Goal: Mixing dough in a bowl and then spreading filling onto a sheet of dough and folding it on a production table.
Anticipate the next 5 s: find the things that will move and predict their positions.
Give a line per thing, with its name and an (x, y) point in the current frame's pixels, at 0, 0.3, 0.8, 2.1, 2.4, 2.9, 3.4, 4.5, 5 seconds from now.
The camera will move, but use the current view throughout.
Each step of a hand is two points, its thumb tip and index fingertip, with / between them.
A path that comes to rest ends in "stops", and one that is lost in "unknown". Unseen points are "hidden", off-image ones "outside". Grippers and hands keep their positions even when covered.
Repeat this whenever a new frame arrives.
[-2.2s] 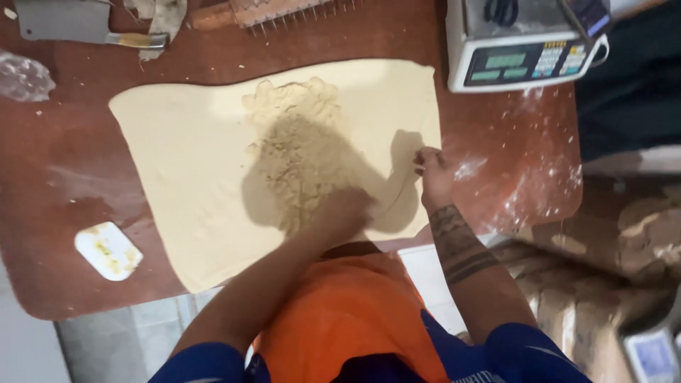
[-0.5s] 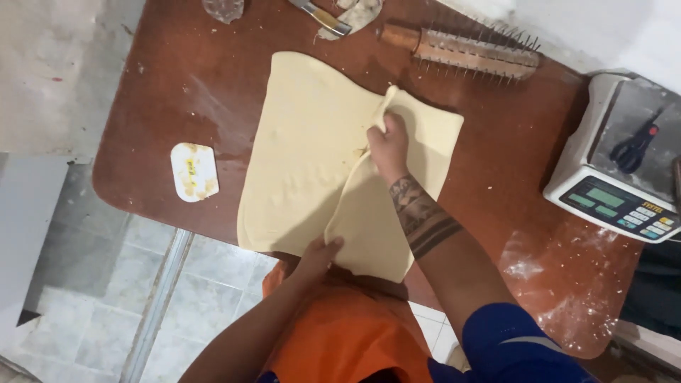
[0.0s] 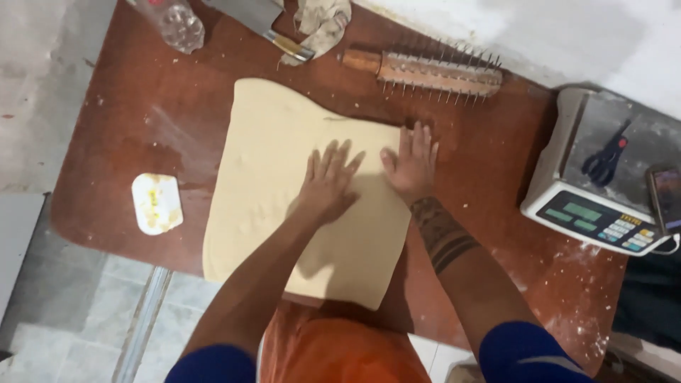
pale dough sheet: (303, 197) (313, 192) (316, 197) (313, 195) (311, 196) (270, 197) stops
left hand: (353, 192)/(349, 158) (366, 164)/(357, 134) (375, 160)/(368, 132) (349, 270)/(355, 239) (335, 290)/(350, 264) (321, 288)/(341, 260) (26, 275)/(48, 261) outside outside
right hand: (383, 154)/(401, 130) (382, 165)/(401, 138) (371, 161)/(378, 134) (351, 258)/(376, 235) (347, 267)/(370, 245) (330, 270)/(349, 245) (331, 239)/(338, 228) (180, 63)/(181, 64) unknown

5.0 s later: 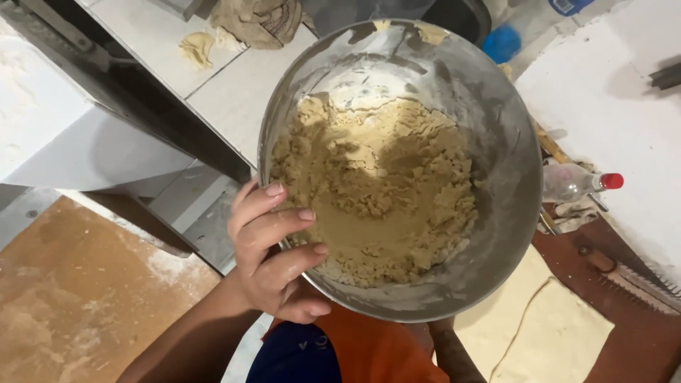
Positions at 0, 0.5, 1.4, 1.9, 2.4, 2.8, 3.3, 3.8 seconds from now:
white plastic dough scraper: hidden (562, 247) (353, 227) (369, 208) (353, 211) (357, 234) (363, 223) (363, 182)
steel mixing bowl: (400, 170) (403, 171) (401, 161) (395, 161) (398, 162) (398, 160) (403, 168) (414, 171)
lump of crumbly yellow filling: hidden hidden hidden hidden hidden hidden (407, 256) (415, 231)
left hand: (319, 317)/(321, 253) (361, 303)/(341, 277) (321, 268)/(342, 271) (338, 262)/(344, 273) (348, 283)/(348, 277) (349, 277)/(345, 271) (374, 277)/(351, 274) (420, 354)/(389, 262)

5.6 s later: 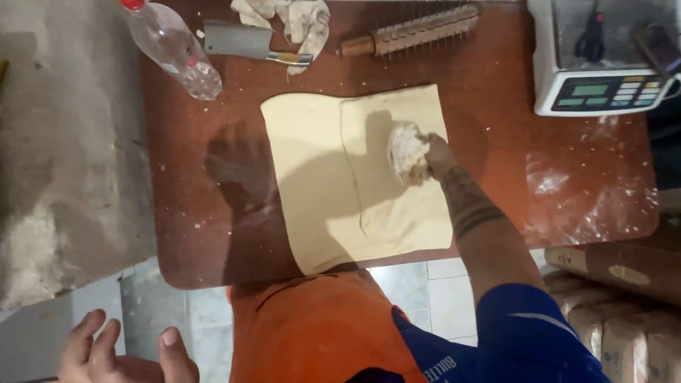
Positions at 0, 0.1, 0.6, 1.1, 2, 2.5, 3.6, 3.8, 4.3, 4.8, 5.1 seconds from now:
white plastic dough scraper: (417, 149) (410, 134) (446, 136) (437, 133) outside outside hidden hidden hidden hidden hidden
lump of crumbly yellow filling: (405, 152) (398, 139) (400, 143) (400, 143) (400, 143) (400, 143) (398, 141) (402, 145) (403, 145) (398, 155) (399, 155)
left hand: (162, 326)/(110, 322) (193, 320)/(141, 314) (220, 298)/(173, 295) (259, 262)/(232, 244) (107, 330)/(79, 305) (165, 293)/(162, 271) (404, 146)/(387, 137) (396, 144)/(387, 133) (411, 163)/(408, 139) (405, 192)/(400, 181) (403, 195)/(400, 193)
right hand: (424, 156)/(415, 138) (407, 138)/(414, 127) (443, 121)/(450, 118) (439, 125)/(450, 126) outside (284, 270)/(289, 268) (423, 132)/(420, 125) (425, 128)/(418, 125) (435, 133)/(430, 126) (429, 188)/(426, 168) (413, 212)/(411, 194)

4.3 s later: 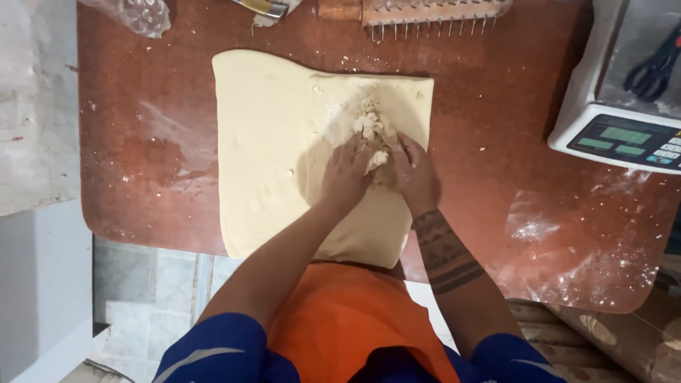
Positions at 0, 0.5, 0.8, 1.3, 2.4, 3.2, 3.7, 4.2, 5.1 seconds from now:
lump of crumbly yellow filling: (375, 144) (368, 153) (371, 152) (374, 152) (376, 155) (376, 157) (377, 158) (371, 155) (368, 150)
left hand: (372, 170)/(372, 143) (356, 201)/(355, 186) (352, 204)/(354, 198) (345, 224)/(352, 208) (343, 242)/(352, 226) (338, 256)/(353, 232) (344, 257)/(358, 239) (352, 167)/(362, 139) (349, 117)/(363, 101)
right hand: (397, 148)/(400, 134) (378, 207)/(383, 182) (357, 227)/(365, 203) (359, 231)/(367, 220) (369, 231)/(365, 221) (363, 263)/(359, 238) (389, 241)/(374, 229) (388, 182)/(403, 154) (381, 118)/(376, 96)

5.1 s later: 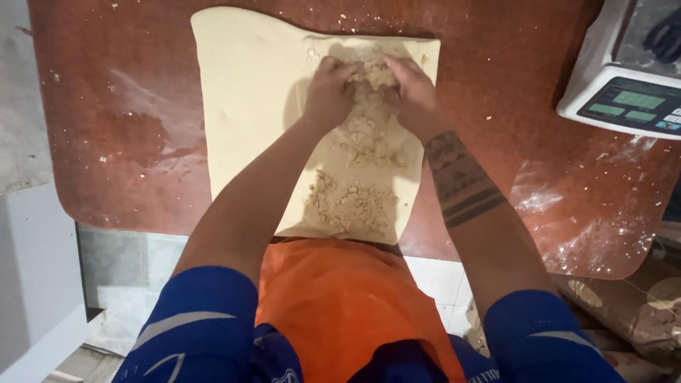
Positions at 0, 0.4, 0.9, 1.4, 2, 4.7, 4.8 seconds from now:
lump of crumbly yellow filling: (367, 122) (374, 123) (379, 131) (375, 141) (368, 142) (357, 137) (355, 137)
left hand: (348, 85)/(363, 67) (366, 72)/(374, 62) (380, 97)/(385, 67) (404, 99)/(412, 65) (389, 121)/(396, 95) (337, 96)/(336, 57) (342, 97)/(339, 55)
right hand: (385, 85)/(380, 60) (393, 78)/(387, 64) (398, 89)/(400, 50) (398, 98)/(411, 65) (400, 135)/(400, 109) (362, 75)/(347, 59) (354, 90)/(350, 64)

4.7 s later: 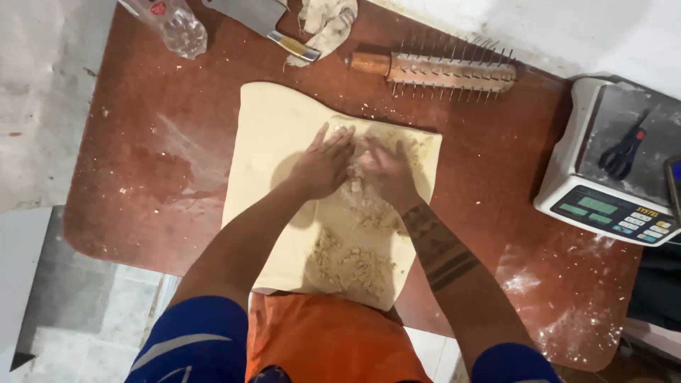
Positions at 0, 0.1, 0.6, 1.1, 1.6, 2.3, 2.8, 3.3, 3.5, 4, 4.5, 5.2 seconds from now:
left hand: (354, 171)/(357, 140) (358, 172)/(360, 139) (344, 164)/(350, 144) (351, 251)/(347, 219) (335, 254)/(336, 222) (366, 253)/(380, 226) (372, 219)/(382, 193) (369, 238)/(385, 215) (377, 213)/(379, 204) (272, 252)/(283, 246) outside outside
right hand: (376, 157)/(366, 143) (368, 168)/(368, 147) (389, 168)/(386, 151) (330, 212)/(342, 175) (342, 214)/(353, 178) (385, 197)/(382, 173) (405, 196)/(385, 182) (423, 232)/(411, 214) (410, 236)/(421, 205) (342, 213)/(347, 206) outside outside

